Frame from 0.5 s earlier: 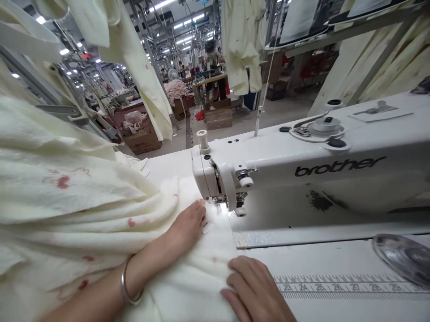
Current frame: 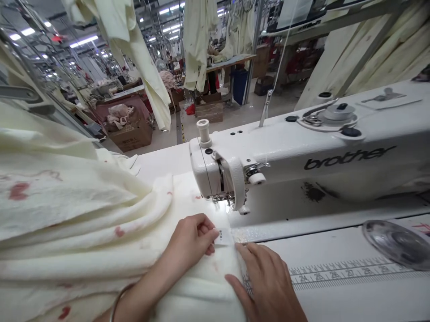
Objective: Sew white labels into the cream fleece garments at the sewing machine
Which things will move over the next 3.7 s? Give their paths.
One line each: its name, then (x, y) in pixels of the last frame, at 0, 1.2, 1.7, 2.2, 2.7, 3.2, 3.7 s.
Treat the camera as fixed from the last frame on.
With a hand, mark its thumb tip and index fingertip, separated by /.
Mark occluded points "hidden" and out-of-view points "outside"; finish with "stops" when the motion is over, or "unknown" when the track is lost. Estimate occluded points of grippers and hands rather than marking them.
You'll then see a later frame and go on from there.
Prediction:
cream fleece garment with pink prints: (101, 228) (102, 229) (101, 226) (101, 224) (103, 220) (105, 218) (105, 217)
small white label: (223, 237) (224, 236) (225, 235) (225, 235) (217, 217) (217, 210) (217, 210)
left hand: (217, 229)/(215, 235) (212, 258)/(224, 239) (215, 267)/(228, 241) (213, 264)/(228, 242) (206, 243)/(217, 224) (204, 236)/(215, 219) (204, 232)/(214, 216)
right hand: (235, 272)/(236, 250) (234, 270)/(231, 240) (235, 269)/(231, 240) (240, 254)/(232, 233) (240, 218)/(223, 209) (242, 231)/(220, 214) (244, 230)/(220, 214)

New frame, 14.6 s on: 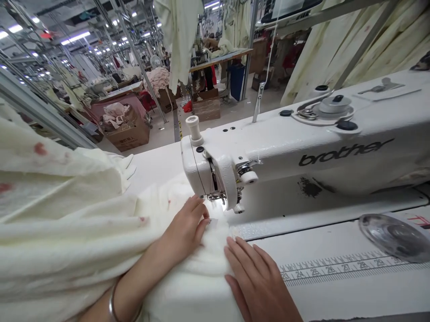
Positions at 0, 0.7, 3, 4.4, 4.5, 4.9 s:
cream fleece garment with pink prints: (101, 231) (86, 239) outside outside outside outside
small white label: hidden hidden (141, 184) outside outside outside
left hand: (205, 218)/(207, 223) (185, 216)/(188, 219) (131, 185)/(132, 189) outside outside outside
right hand: (232, 272)/(222, 252) (230, 317)/(212, 292) outside outside/(186, 303) outside unknown

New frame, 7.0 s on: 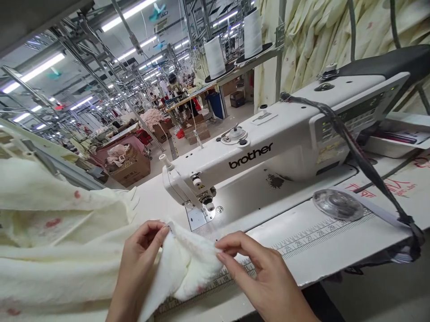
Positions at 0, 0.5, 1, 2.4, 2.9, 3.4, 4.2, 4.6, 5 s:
cream fleece garment with pink prints: (84, 250) (89, 244) (71, 257) (77, 270) (104, 250) (106, 252) (111, 252) (114, 250) (116, 250)
small white label: (171, 227) (172, 227) (181, 239) hidden hidden hidden (211, 230) stops
left hand: (169, 229)/(165, 232) (171, 227)/(167, 230) (173, 236)/(171, 240) (136, 194)/(136, 197) (182, 194)/(185, 195) (174, 218)/(178, 222) (206, 229)/(205, 234) (205, 229)/(205, 232) (206, 228)/(205, 230)
right hand: (222, 251)/(217, 253) (226, 240)/(223, 253) (213, 254)/(206, 238) (190, 307)/(187, 321) (225, 276)/(217, 286) (216, 274)/(213, 284) (223, 250)/(226, 262) (221, 247)/(213, 232) (220, 246)/(213, 231)

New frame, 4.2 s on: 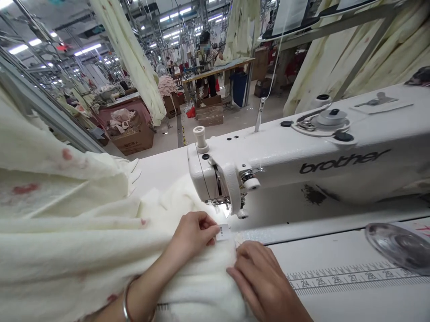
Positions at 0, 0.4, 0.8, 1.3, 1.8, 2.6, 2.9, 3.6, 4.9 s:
small white label: (224, 232) (223, 229) (224, 229) (222, 229) (224, 228) (220, 226) (216, 219) (216, 216) (214, 211)
left hand: (219, 229)/(216, 234) (215, 227)/(215, 230) (216, 226)/(214, 227) (201, 243)/(211, 225) (208, 254)/(226, 235) (202, 249)/(222, 233) (202, 240)/(217, 223) (201, 238)/(219, 223) (203, 223)/(213, 212)
right hand: (241, 263)/(241, 278) (234, 255)/(227, 234) stops

